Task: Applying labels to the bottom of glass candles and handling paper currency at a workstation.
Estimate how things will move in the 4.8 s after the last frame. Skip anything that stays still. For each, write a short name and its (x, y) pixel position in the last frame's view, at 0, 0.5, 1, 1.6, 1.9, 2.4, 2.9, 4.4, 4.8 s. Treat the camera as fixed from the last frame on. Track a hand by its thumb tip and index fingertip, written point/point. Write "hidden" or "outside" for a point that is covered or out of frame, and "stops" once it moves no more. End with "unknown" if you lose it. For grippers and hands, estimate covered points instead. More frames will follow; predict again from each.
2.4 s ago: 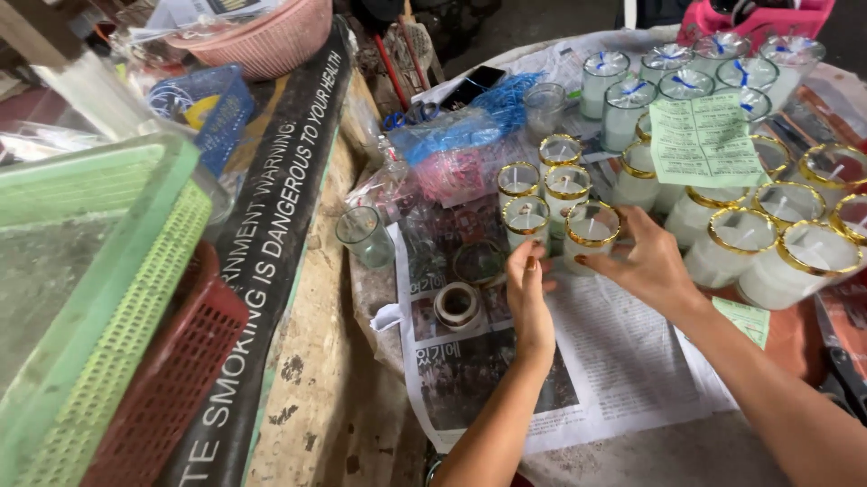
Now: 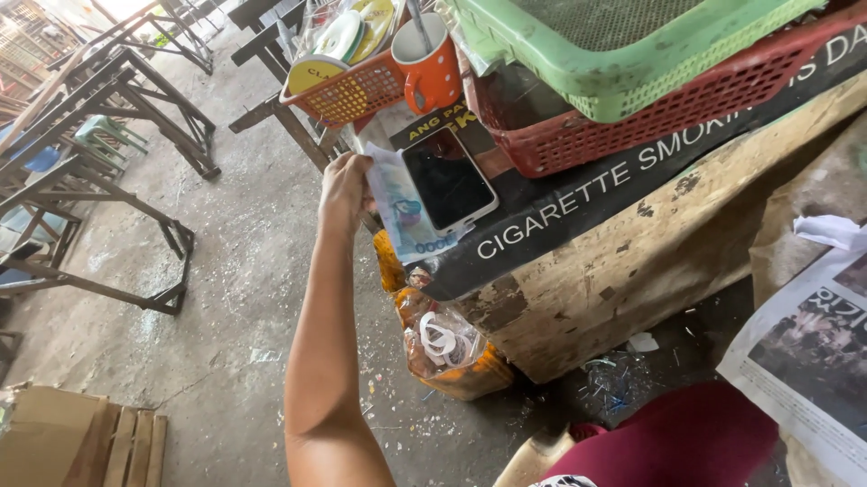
white paper receipt: (383, 196) (308, 163) (853, 402) outside outside outside outside (367, 285) (376, 273)
blue 1000 peso banknote: (410, 211) (410, 211) (410, 211) (410, 211) (410, 211) (410, 211) (410, 211) (410, 211) (396, 222)
left hand: (369, 159)/(373, 166) (250, 146)/(239, 144) (808, 295)/(778, 312) outside outside outside outside (346, 295)/(345, 273) (352, 284)/(352, 259)

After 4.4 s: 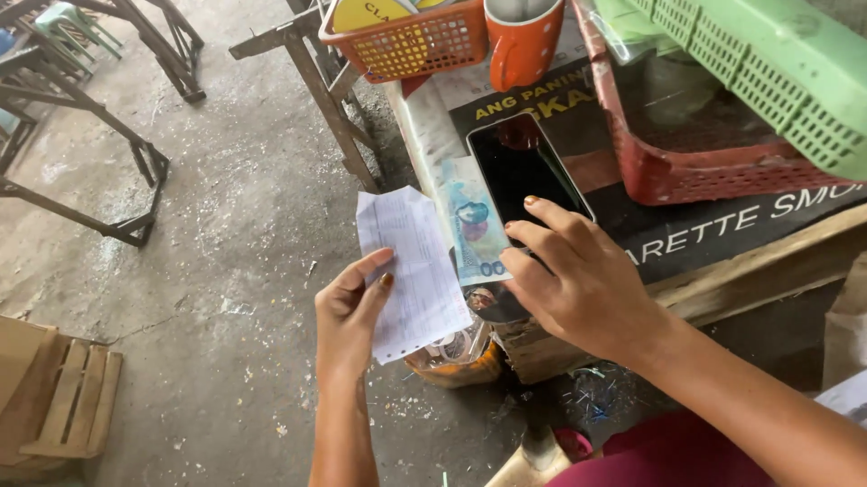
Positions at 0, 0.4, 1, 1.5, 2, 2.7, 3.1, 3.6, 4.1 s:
white paper receipt: (413, 273) (428, 262) (432, 254) (443, 249) (448, 253) (489, 234) hidden hidden hidden
left hand: (388, 282)/(389, 254) (400, 271)/(400, 240) (402, 260)/(405, 230) (439, 242)/(438, 210) (446, 221)/(451, 216) (503, 355)/(494, 328) outside outside unknown
right hand: (505, 271)/(509, 259) (518, 255)/(526, 261) (523, 251)/(532, 259) (572, 242)/(555, 224) (561, 250)/(542, 231) outside outside outside outside

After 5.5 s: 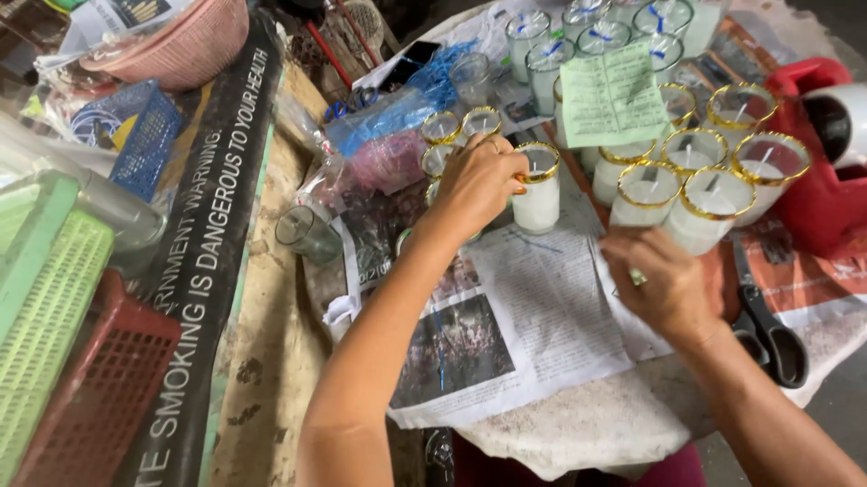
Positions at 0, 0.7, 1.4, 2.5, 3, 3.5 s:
plain gold-rimmed glass candle: (535, 188) (529, 261) (525, 259) (512, 255) (509, 257) (515, 271)
clear sticker label: hidden hidden hidden hidden (773, 234) (774, 258)
left hand: (520, 189)/(522, 180) (520, 286)/(530, 270) (523, 286)/(514, 270) (522, 291)/(491, 228) (513, 292)/(494, 228) (541, 308)/(508, 252)
right hand: (609, 250)/(597, 248) (630, 269)/(616, 264) (651, 289)/(637, 279) (815, 278)/(795, 280) (779, 247)/(784, 244) (788, 267)/(782, 238)

